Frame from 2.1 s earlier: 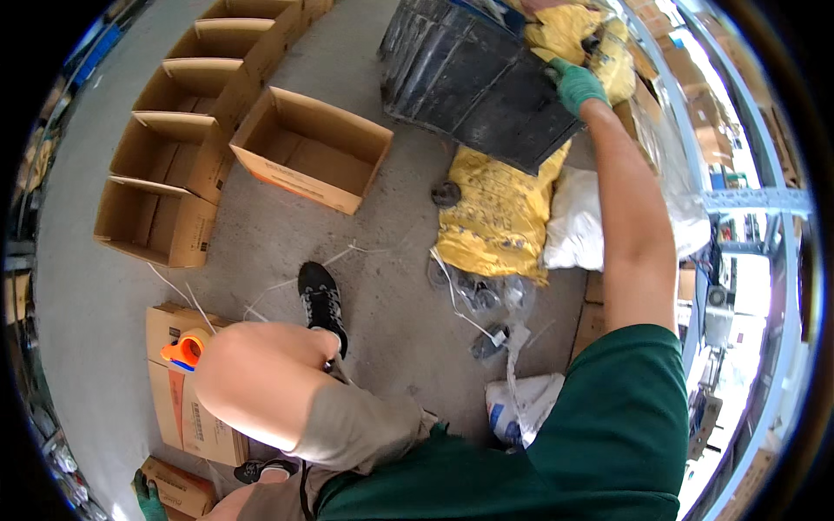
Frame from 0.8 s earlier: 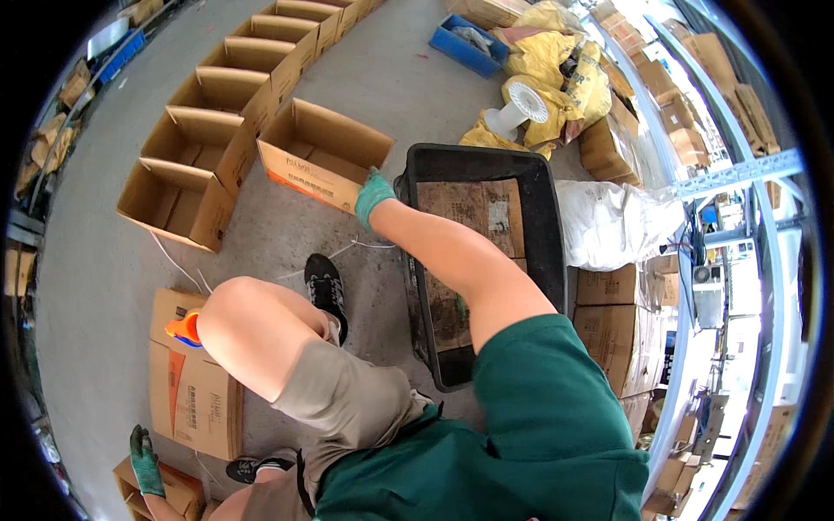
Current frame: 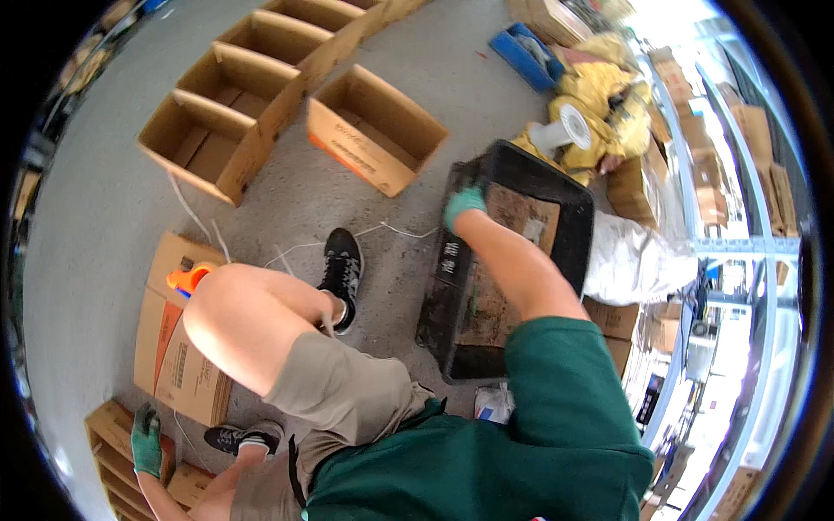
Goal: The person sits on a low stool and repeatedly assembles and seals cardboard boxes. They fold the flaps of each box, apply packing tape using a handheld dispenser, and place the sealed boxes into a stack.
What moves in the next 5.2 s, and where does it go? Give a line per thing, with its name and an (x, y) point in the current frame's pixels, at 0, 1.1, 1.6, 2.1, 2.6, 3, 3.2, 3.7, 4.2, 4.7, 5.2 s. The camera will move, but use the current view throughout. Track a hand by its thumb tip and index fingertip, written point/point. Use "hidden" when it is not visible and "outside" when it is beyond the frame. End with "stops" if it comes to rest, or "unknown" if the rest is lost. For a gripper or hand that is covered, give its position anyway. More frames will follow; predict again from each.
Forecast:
black plastic tub: (508, 260) (510, 254) (492, 209) stops
orange and blue tape dispenser: (190, 280) (190, 280) (190, 280) (190, 280) (195, 280) (210, 269) (210, 266) (225, 265) (197, 324) stops
printed cardboard box: (180, 332) (180, 332) (180, 332) (180, 332) (180, 332) (182, 342) (176, 343) (145, 378) (150, 410) (138, 411) (151, 398)
left hand: (153, 420)/(149, 406) (109, 395)/(106, 384) (145, 396)/(141, 381) (146, 411)/(137, 396) (196, 419)/(188, 415) (186, 406)/(186, 408) (180, 407)/(176, 406) (157, 451)/(146, 450) (126, 457)/(122, 462) (132, 456)/(134, 460) (171, 441)/(158, 429)
right hand: (455, 218)/(455, 212) (580, 241)/(588, 240) (553, 222)/(560, 202) (354, 178)/(349, 170) (219, 309)/(196, 300) (222, 292)/(218, 294) (222, 291)/(218, 293) (205, 289)/(210, 277) (158, 315)/(126, 329) (157, 354)/(155, 358) (163, 343)/(120, 325)

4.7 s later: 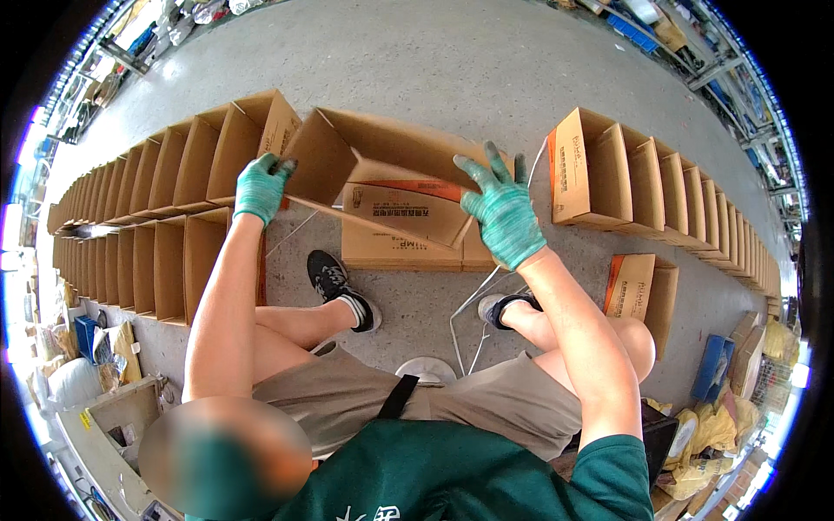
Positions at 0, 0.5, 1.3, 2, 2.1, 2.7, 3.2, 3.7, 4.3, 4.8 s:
orange and blue tape dispenser: (509, 244) (509, 244) (509, 244) (509, 244) (509, 244) (509, 244) (531, 225) (426, 163) (444, 187) (441, 189)
printed cardboard box: (388, 180) (401, 192) (404, 197) (413, 198) (413, 198) (420, 199) (422, 194) (406, 198) (376, 201) (376, 201)
left hand: (290, 163)/(281, 166) (348, 224)/(345, 200) (356, 191)/(311, 159) (344, 192)/(333, 171) (343, 192)/(334, 169) (347, 195)/(335, 171) (347, 192)/(336, 167) (351, 193)/(340, 169) (378, 174)/(399, 196) (406, 174)/(443, 197)
right hand: (477, 206)/(473, 205) (463, 200)/(468, 147) (478, 191)/(479, 170) (481, 181)/(487, 164) (480, 183)/(486, 164) (519, 187)/(522, 183) (518, 224)/(520, 220) (463, 167)/(459, 153) (479, 189)/(472, 179) (475, 192)/(471, 182)

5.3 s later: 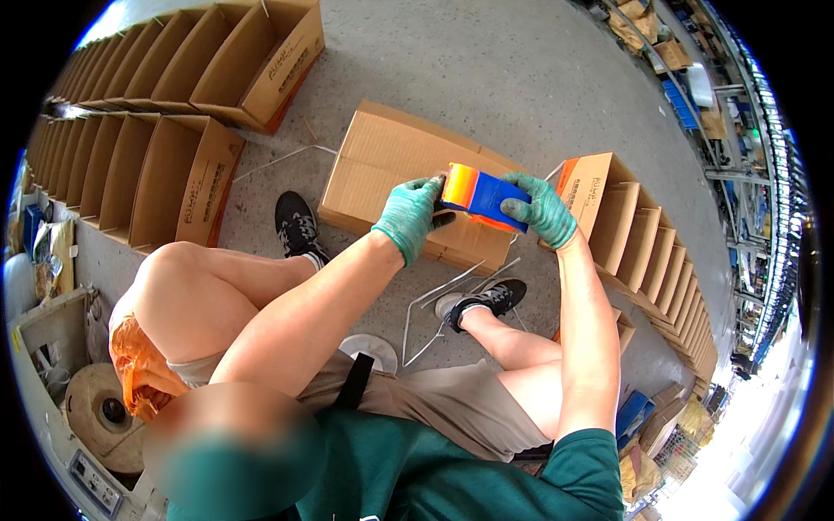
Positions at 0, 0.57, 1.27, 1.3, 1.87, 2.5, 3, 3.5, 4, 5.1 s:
orange and blue tape dispenser: (483, 197) (460, 188) (494, 198) (512, 204) (534, 231) (514, 224) stops
printed cardboard box: (410, 180) (410, 180) (422, 181) (425, 181) (449, 186) (443, 185) (431, 190) (528, 114) (677, 321) (595, 332)
left hand: (439, 172)/(451, 181) (314, 142)/(325, 151) (353, 143)/(361, 123) (353, 143)/(360, 122) (376, 158)/(361, 118) (363, 153)/(354, 120) (335, 137)/(335, 127) (311, 61)/(331, 66) (677, 246)/(695, 194) (314, 179)/(317, 171)
right hand: (502, 206)/(495, 186) (471, 194)/(480, 189) (508, 205)/(511, 191) (526, 212)/(528, 198) (534, 237)/(535, 219) (528, 190)/(525, 195) (459, 164)/(483, 140) (644, 180)/(607, 160) (640, 381)/(641, 368) (588, 358)/(592, 341)

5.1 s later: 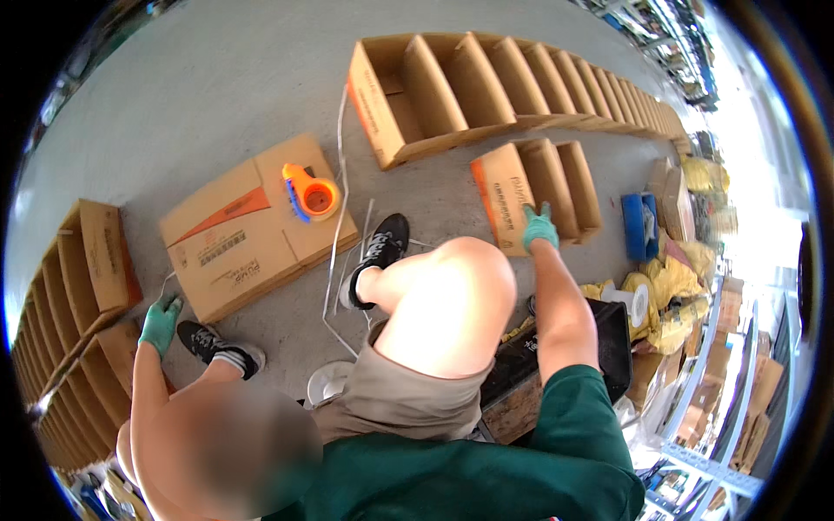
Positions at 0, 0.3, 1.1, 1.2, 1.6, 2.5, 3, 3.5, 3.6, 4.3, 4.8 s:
orange and blue tape dispenser: (310, 194) (310, 194) (340, 187) (357, 198) (334, 211) (334, 211) (334, 211) (334, 211) (334, 211) (334, 211) (363, 195)
printed cardboard box: (254, 229) (254, 229) (223, 230) (204, 214) (162, 233) (195, 215) (225, 221) (231, 227) (229, 232) stops
left hand: (178, 301)/(178, 292) (195, 286)/(187, 277) (158, 280)/(155, 274) (135, 278)/(131, 270) (115, 274)/(120, 267) (112, 272)/(108, 257) (175, 276)/(168, 263) (192, 252)/(145, 234) (186, 257)/(144, 239) (170, 260)/(155, 237) (167, 264)/(152, 241)
right hand: (534, 224)/(527, 206) (467, 172)/(455, 159) (332, 213)/(331, 200) (337, 218)/(341, 205) (259, 159)/(249, 136) (236, 220)/(230, 229) (283, 209)/(267, 193) (282, 169)/(289, 154) (288, 187)/(286, 167) (318, 163)/(321, 152) (335, 201)/(348, 196)

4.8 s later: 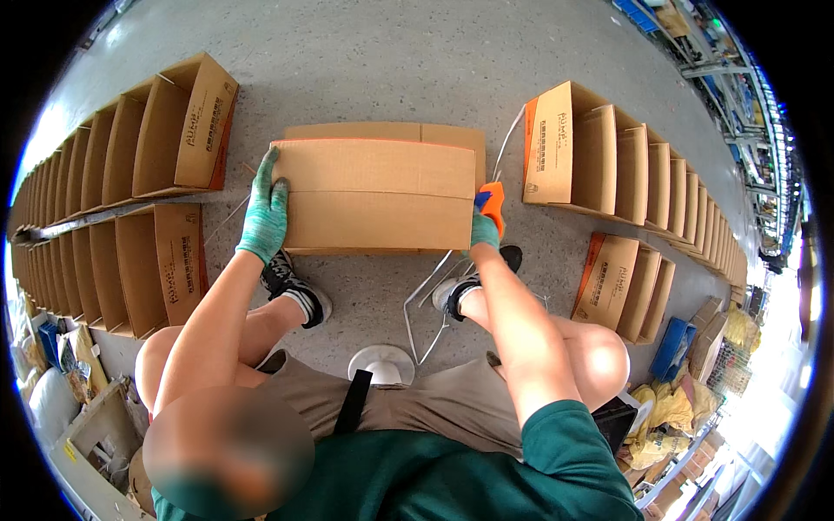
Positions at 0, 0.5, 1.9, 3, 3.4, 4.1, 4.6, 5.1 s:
orange and blue tape dispenser: (489, 208) (403, 164) (395, 190) (537, 204) (493, 201) (474, 206) stops
printed cardboard box: (374, 193) (364, 192) (349, 196) (369, 188) (373, 188) (367, 190) (361, 190) (459, 82)
left hand: (278, 186)/(270, 153) (285, 180)/(275, 149) (295, 172)/(297, 184) (286, 174)/(288, 152) (308, 184)/(286, 149) (309, 188)/(285, 152) (279, 179)/(268, 160) (200, 78)/(260, 65)
right hand: (458, 200)/(468, 199) (434, 159)/(430, 136) (419, 197)/(429, 189) (546, 208)/(554, 203) (495, 205)/(503, 178) (475, 157)/(486, 144) (425, 159)/(442, 132) (663, 132)/(613, 117)

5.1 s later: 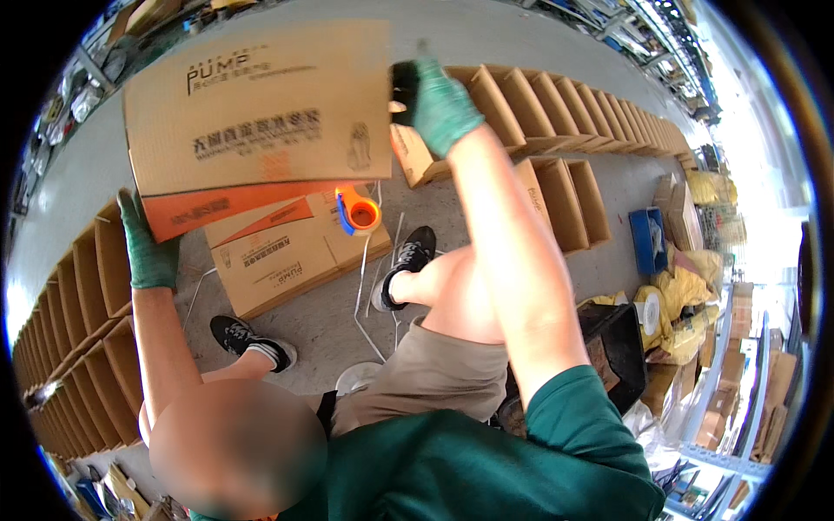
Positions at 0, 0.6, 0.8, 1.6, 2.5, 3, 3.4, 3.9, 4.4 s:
orange and blue tape dispenser: (357, 210) (357, 210) (357, 210) (357, 210) (357, 210) (352, 205) (356, 202) (300, 219) (300, 219)
printed cardboard box: (258, 124) (511, 210) (501, 224) (500, 224) (536, 209) stops
printed cardboard box: (293, 247) (293, 247) (293, 247) (293, 247) (293, 247) (291, 233) (268, 231) (221, 229) (219, 258)
left hand: (125, 192)/(158, 173) (347, 145)/(350, 126) (288, 211)/(288, 200) (254, 260)/(256, 254) (216, 278)/(210, 269) (232, 282)/(226, 275) (202, 269)/(196, 267) (151, 282)/(140, 265) (136, 261)/(132, 266)
right hand: (425, 52)/(394, 72) (548, 263)/(546, 258) (534, 277)/(542, 268) (488, 256)/(494, 245) (505, 187)/(502, 175) (363, 238)/(354, 226) (365, 228)/(363, 223) (310, 172)/(307, 144) (315, 211)/(282, 192)

